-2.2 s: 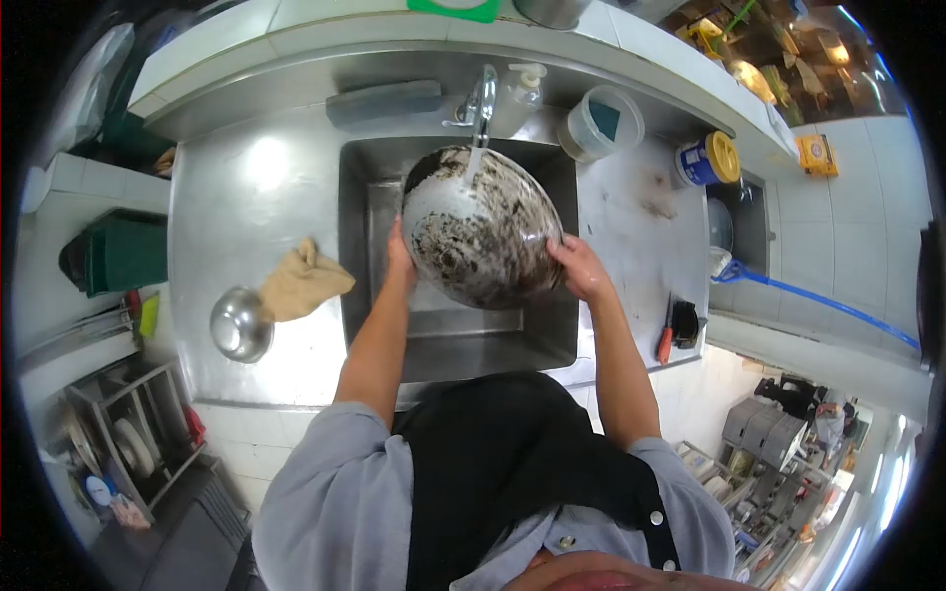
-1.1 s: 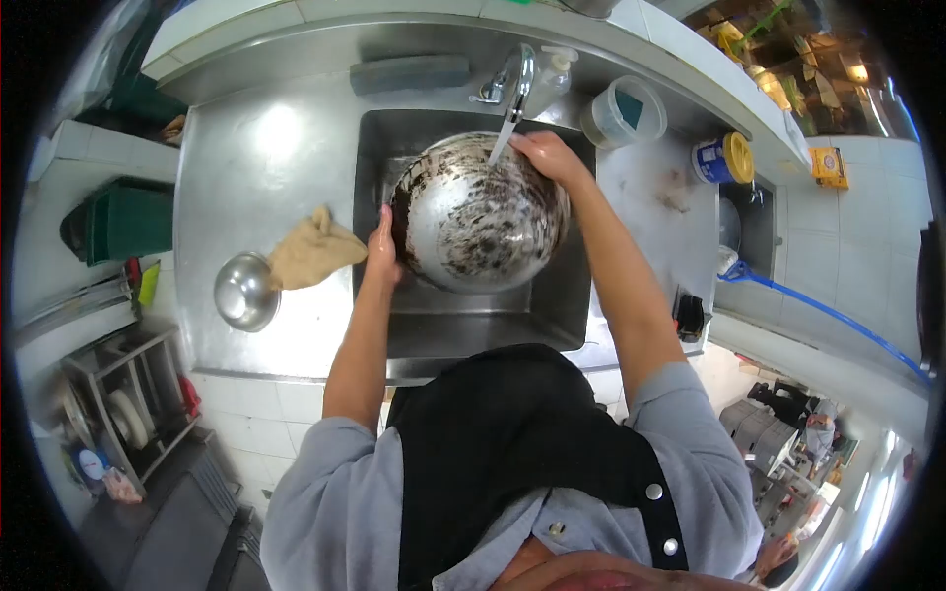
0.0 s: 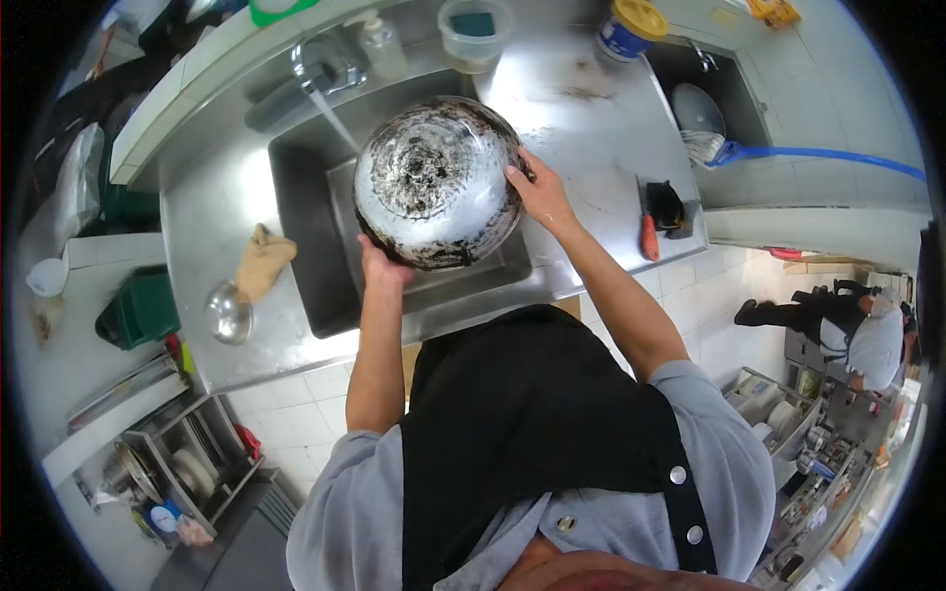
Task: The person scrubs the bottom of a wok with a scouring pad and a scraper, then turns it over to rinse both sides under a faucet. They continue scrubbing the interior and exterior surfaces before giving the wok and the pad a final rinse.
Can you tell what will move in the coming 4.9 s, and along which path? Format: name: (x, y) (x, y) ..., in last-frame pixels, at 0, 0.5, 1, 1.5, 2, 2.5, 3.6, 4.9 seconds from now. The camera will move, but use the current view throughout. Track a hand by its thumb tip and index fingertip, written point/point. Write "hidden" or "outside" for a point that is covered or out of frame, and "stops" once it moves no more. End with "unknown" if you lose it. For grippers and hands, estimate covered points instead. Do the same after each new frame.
burnt metal wok: (439, 182) (533, 178) (519, 176) (521, 165) stops
black scouring pad: (665, 204) (665, 204) (665, 204) (651, 202) (671, 219) (604, 182) (324, 161) (332, 124)
left hand: (360, 233)/(390, 219) (430, 208)/(458, 185) (444, 213)/(462, 218) (415, 182)/(426, 190) (336, 103)/(337, 100) (354, 99)/(334, 90) (336, 157)/(332, 158) (330, 135)/(345, 138)
right hand: (507, 169)/(519, 151) (650, 228)/(655, 217) (657, 228)/(681, 201) (645, 218)/(663, 204) (682, 221)/(681, 224) (615, 181)/(610, 179) (318, 130)/(324, 137) (330, 129)/(344, 127)

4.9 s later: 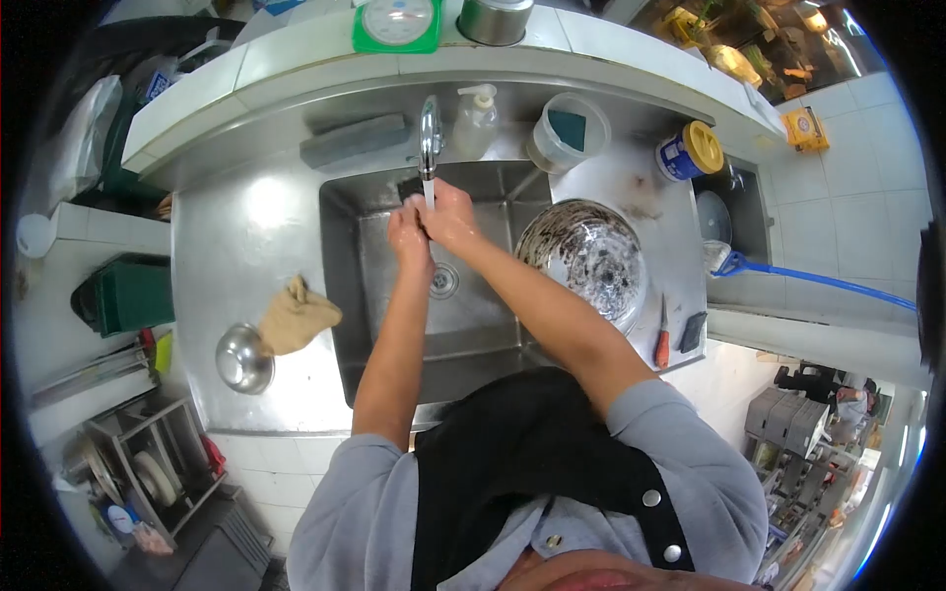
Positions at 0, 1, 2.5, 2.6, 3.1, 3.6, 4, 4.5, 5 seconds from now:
burnt metal wok: (587, 269) (587, 269) (603, 282) (604, 282) (605, 290) stops
black scouring pad: (412, 191) (617, 299) (644, 296) (645, 296) (674, 265) (683, 274) stops
orange-handled scraper knife: (662, 335) (662, 335) (662, 335) (662, 335) (662, 335) (661, 322) (660, 318) (650, 319) (655, 308)
left hand: (407, 201)/(421, 209) (452, 155)/(433, 142) (622, 242)/(597, 214) (623, 243)/(598, 215) (624, 259)/(606, 226) (630, 267)/(618, 234) (616, 255)/(594, 232) stops
right hand: (413, 199)/(425, 198) (624, 290)/(624, 284) (651, 290)/(654, 283) (650, 295)/(656, 285) (669, 270)/(682, 260) (657, 338)/(668, 321) (664, 331)/(664, 317) (655, 340)/(654, 328) (658, 315)/(657, 305)

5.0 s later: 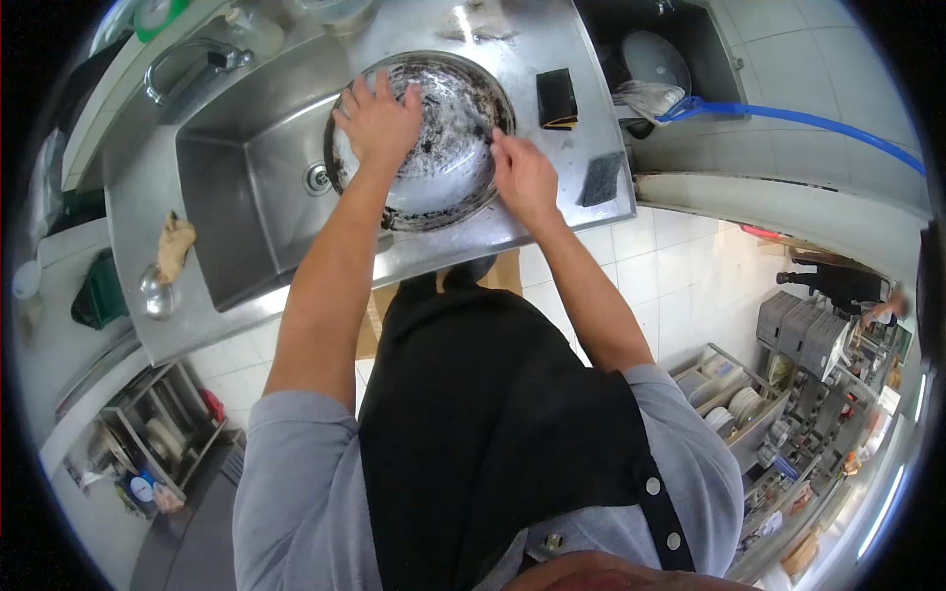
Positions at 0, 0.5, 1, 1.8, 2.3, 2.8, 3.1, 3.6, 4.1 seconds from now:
orange-handled scraper knife: (489, 139) (480, 142) (478, 147) (489, 140) (479, 147) (478, 88) (480, 101) (480, 133) (474, 81)
right hand: (495, 148)/(494, 136) (487, 151)/(484, 141) (489, 161)/(489, 152) (494, 151)/(492, 140) (489, 166)/(487, 155) (487, 95)/(486, 89) (488, 105)/(489, 102) (491, 134)/(491, 132) (497, 92)/(481, 78)

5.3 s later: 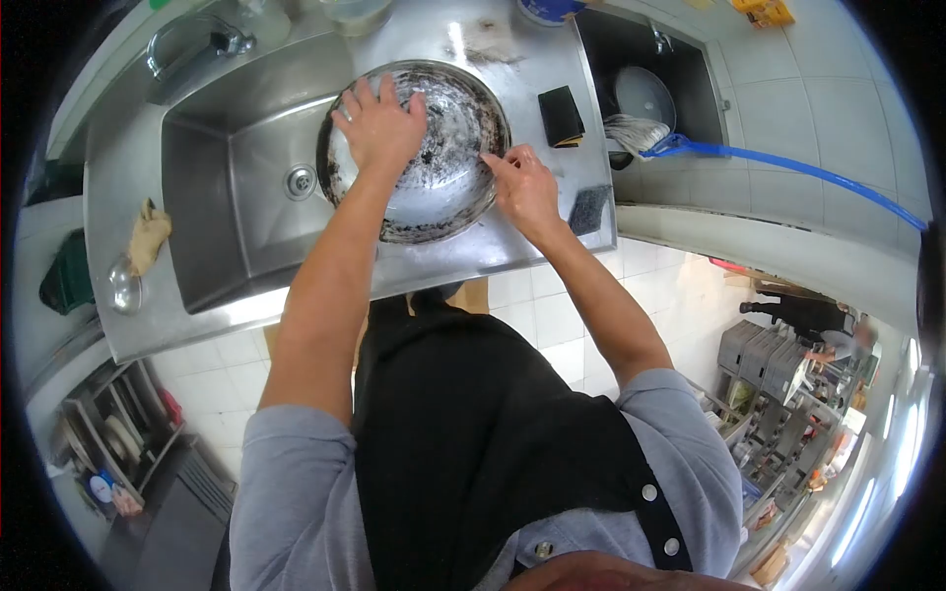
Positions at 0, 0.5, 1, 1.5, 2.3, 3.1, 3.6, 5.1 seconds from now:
orange-handled scraper knife: (477, 155) (492, 147) (471, 170) (489, 136) (480, 162) (484, 133) (480, 150) (479, 164)
right hand: (505, 174)/(486, 151) (503, 172)/(498, 146) (483, 185)/(478, 177) (500, 149)/(496, 147) (495, 169)/(493, 172) (492, 143)/(489, 148) (495, 152)/(496, 155) (493, 164)/(493, 170)

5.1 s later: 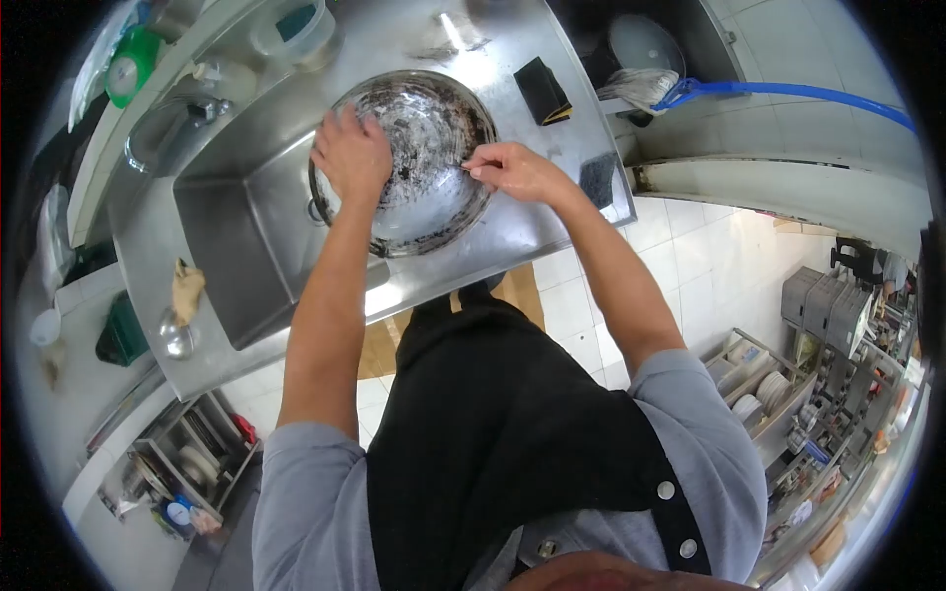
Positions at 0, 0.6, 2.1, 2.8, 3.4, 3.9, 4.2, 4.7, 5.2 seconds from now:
burnt metal wok: (406, 163) (407, 162) (407, 162) (403, 161) (398, 163) (389, 154) (389, 150) (387, 146) (402, 147)
orange-handled scraper knife: (458, 165) (469, 178) (470, 118) (456, 107) (445, 94) (473, 125) (464, 110) (453, 131) (466, 108)
left hand: (371, 120)/(347, 106) (370, 121)/(347, 107) (368, 120)/(345, 106) (370, 119)/(345, 105) (385, 119)/(349, 104) (396, 114)/(371, 87) (400, 107)/(384, 77) (423, 117)/(416, 111) (429, 131)/(429, 129)
right hand: (471, 163)/(475, 168) (479, 180)/(478, 186) (482, 131)/(480, 141) (471, 123)/(469, 114) (457, 99)/(456, 93) (475, 133)/(475, 120) (476, 113)/(478, 113) (468, 145)/(474, 133) (469, 116)/(474, 105)

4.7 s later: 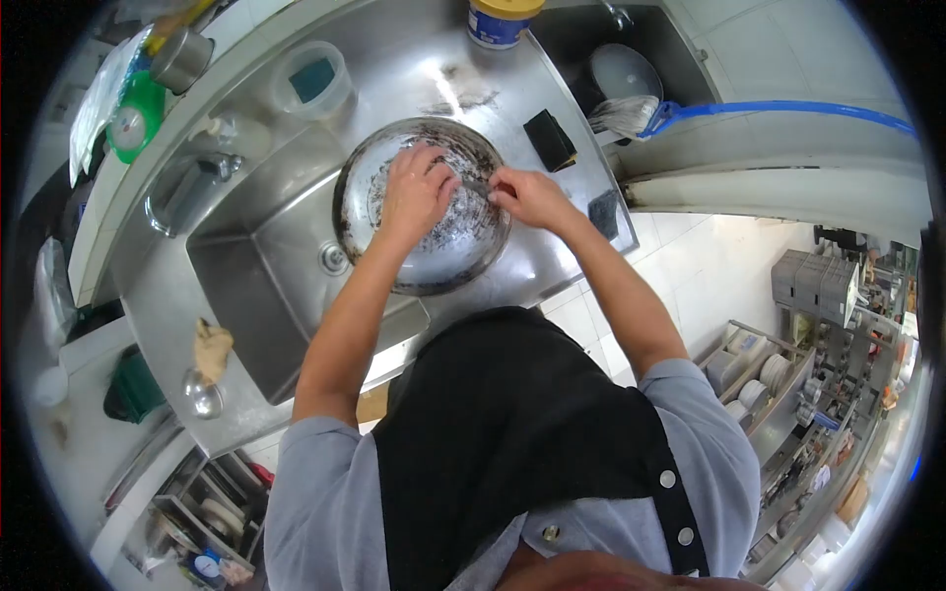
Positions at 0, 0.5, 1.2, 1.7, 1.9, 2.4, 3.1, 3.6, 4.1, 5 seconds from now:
burnt metal wok: (423, 205) (436, 205) (442, 221) (430, 219) stops
orange-handled scraper knife: (477, 186) (486, 163) (488, 161) (491, 188) (482, 166) (488, 184) (482, 180) (483, 196) (490, 208) (494, 235)
left hand: (454, 177)/(446, 172) (462, 190)/(462, 189) (423, 194)/(399, 180) (375, 190)/(341, 191) stops
right hand: (493, 199)/(496, 187) (490, 172)/(493, 160) (492, 168)/(496, 160) (493, 188)/(504, 180) (488, 168)/(493, 165) (499, 188)/(503, 184) (489, 185)/(497, 182) (484, 201)/(493, 197) (499, 210)/(501, 205) (499, 238)/(503, 233)

